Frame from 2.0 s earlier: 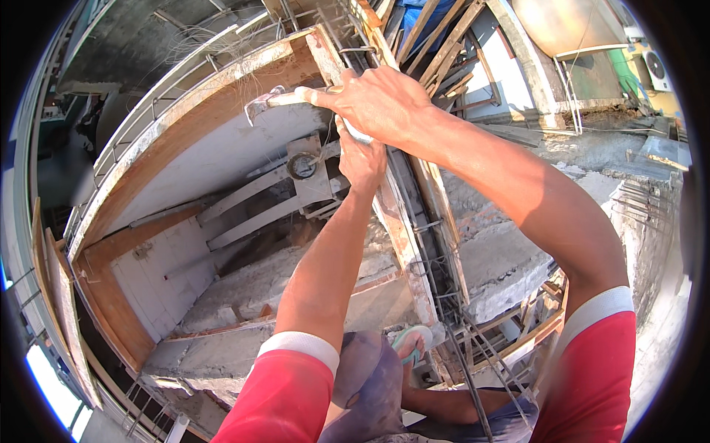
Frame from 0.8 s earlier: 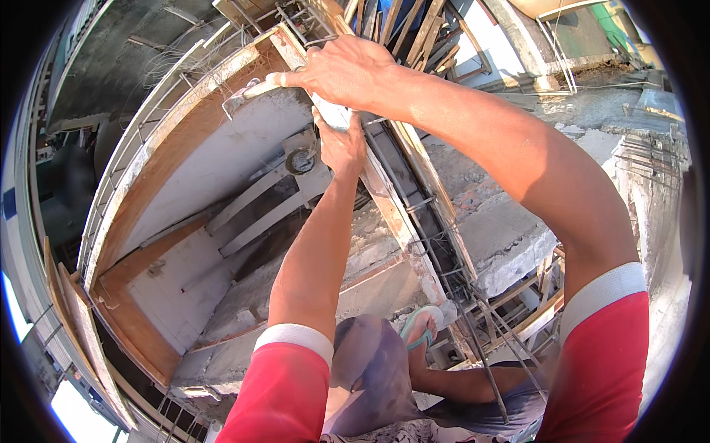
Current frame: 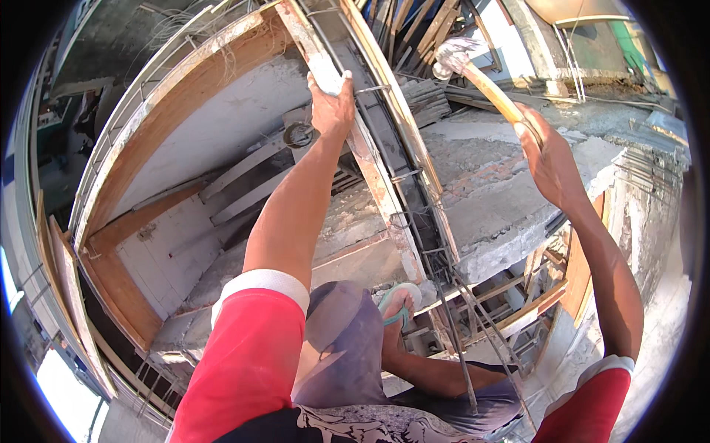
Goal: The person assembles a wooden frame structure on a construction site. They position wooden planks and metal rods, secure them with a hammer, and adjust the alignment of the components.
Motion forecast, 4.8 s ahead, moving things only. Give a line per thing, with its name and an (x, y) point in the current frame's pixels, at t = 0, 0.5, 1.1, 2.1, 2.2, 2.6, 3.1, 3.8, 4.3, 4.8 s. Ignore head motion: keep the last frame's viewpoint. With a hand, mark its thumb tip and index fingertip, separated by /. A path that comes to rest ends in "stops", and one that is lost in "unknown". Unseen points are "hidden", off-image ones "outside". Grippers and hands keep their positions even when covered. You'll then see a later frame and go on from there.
claw hammer with wooden handle: (488, 89) (567, 239) (535, 251) (510, 258) (506, 255) (505, 266) stops
left hand: (353, 77)/(309, 77) (353, 76)/(309, 78) (347, 72)/(314, 74) (360, 113)/(341, 97) (348, 123)/(351, 102) (378, 137)/(371, 106) (383, 140)/(341, 118) (377, 145)/(343, 126) (374, 140)/(339, 115) (369, 142)/(328, 107)
right hand: (524, 130)/(521, 112) (574, 264)/(567, 256) (523, 271)/(526, 269) (493, 262)/(496, 269) (497, 254)/(506, 257) (513, 254)/(529, 245) (504, 239)/(514, 220) (477, 314)/(494, 289) (476, 221)/(501, 187) (467, 396)/(473, 381)

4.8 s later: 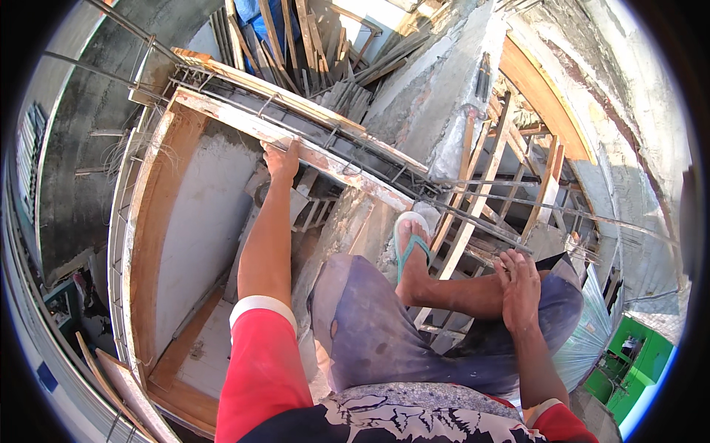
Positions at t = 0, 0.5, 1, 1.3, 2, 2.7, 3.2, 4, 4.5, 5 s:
left hand: (295, 141)/(254, 141) (284, 116)/(259, 104) (262, 89)/(230, 94) (263, 85)/(230, 96) (267, 93)/(234, 94) (255, 99)/(225, 99) (241, 98)/(212, 99) (263, 88)/(233, 91) (278, 105)/(262, 102) (269, 104)/(262, 107)
right hand: (521, 257)/(518, 246) (566, 216)/(563, 202) (542, 212)/(528, 215) (540, 220)/(532, 225) (539, 219)/(525, 226) (529, 225)/(513, 228) (516, 222)/(501, 222) (530, 216)/(512, 224) (532, 208)/(516, 216) (536, 225)/(517, 226)

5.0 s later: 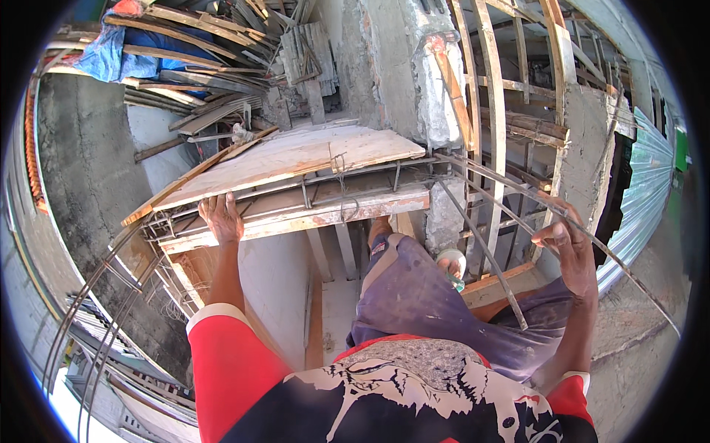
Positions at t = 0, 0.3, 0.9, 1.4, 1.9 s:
left hand: (229, 195)/(226, 196) (228, 199)/(227, 205) (223, 204)/(224, 209) (218, 208)/(220, 218) (215, 207)/(215, 215)
right hand: (573, 222)/(551, 202) (524, 235)/(519, 230) (472, 238)/(460, 246) (457, 266)/(452, 269) (454, 267)/(450, 268)

